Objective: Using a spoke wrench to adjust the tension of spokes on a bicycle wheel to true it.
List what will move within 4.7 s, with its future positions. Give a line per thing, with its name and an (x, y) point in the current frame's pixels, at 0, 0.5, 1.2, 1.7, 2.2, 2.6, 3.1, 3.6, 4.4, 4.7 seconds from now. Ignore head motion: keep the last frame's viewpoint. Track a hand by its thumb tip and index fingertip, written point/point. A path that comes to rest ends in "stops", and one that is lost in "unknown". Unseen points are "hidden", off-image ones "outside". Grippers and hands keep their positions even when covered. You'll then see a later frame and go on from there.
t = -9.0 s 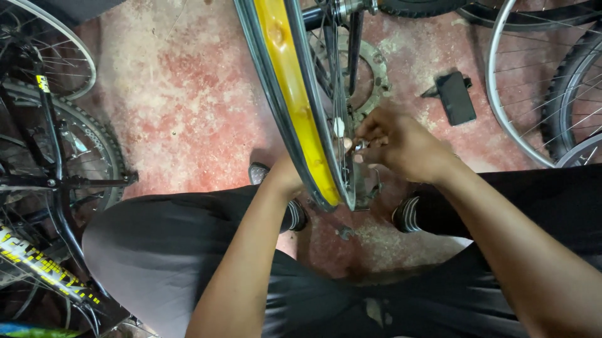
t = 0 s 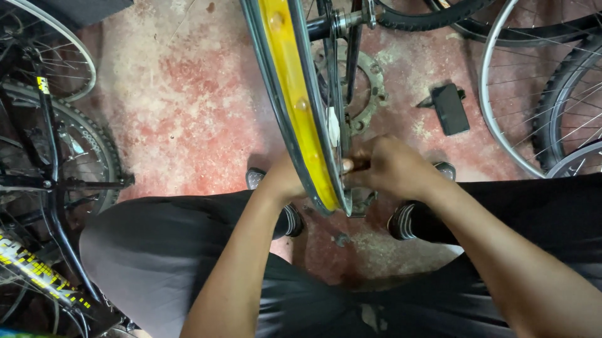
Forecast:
small metal spoke wrench: (353, 163) (345, 160) (358, 134) (356, 137) (356, 140) (356, 140) (357, 134) (356, 136) (356, 148) (347, 152)
right hand: (344, 180)/(352, 177) (340, 176)/(345, 174) (360, 143)/(359, 133) (362, 147)/(358, 135) (362, 149)/(357, 138) (356, 151)/(354, 140) (360, 144)/(356, 135) (366, 145)/(355, 135) (355, 159)/(351, 145) (345, 162)/(347, 151)

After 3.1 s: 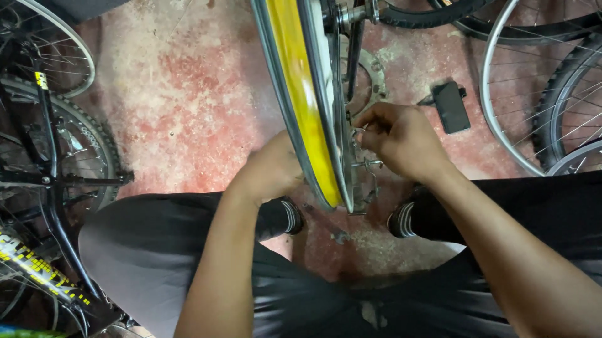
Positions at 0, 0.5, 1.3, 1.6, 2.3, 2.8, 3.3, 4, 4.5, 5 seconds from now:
bicycle wheel with yellow rim tape: (307, 94) (314, 95) (315, 94) (306, 93) (304, 93) (309, 92) (297, 92) stops
small metal spoke wrench: (359, 131) (358, 132) (358, 145) (349, 149) (348, 154) (349, 158) (347, 156) stops
left hand: (333, 158)/(340, 150) (315, 139)/(328, 140) (333, 157)/(336, 155) (335, 154)/(338, 153) (319, 149)/(321, 148) (318, 157)/(321, 155) stops
right hand: (362, 141)/(358, 131) (369, 141)/(358, 131) (358, 156)/(353, 142) (347, 159)/(349, 147) (349, 164)/(346, 154) (350, 166)/(346, 158) (350, 161)/(348, 158) (345, 160)/(345, 162) (351, 160)/(350, 164) (348, 169)/(336, 158)

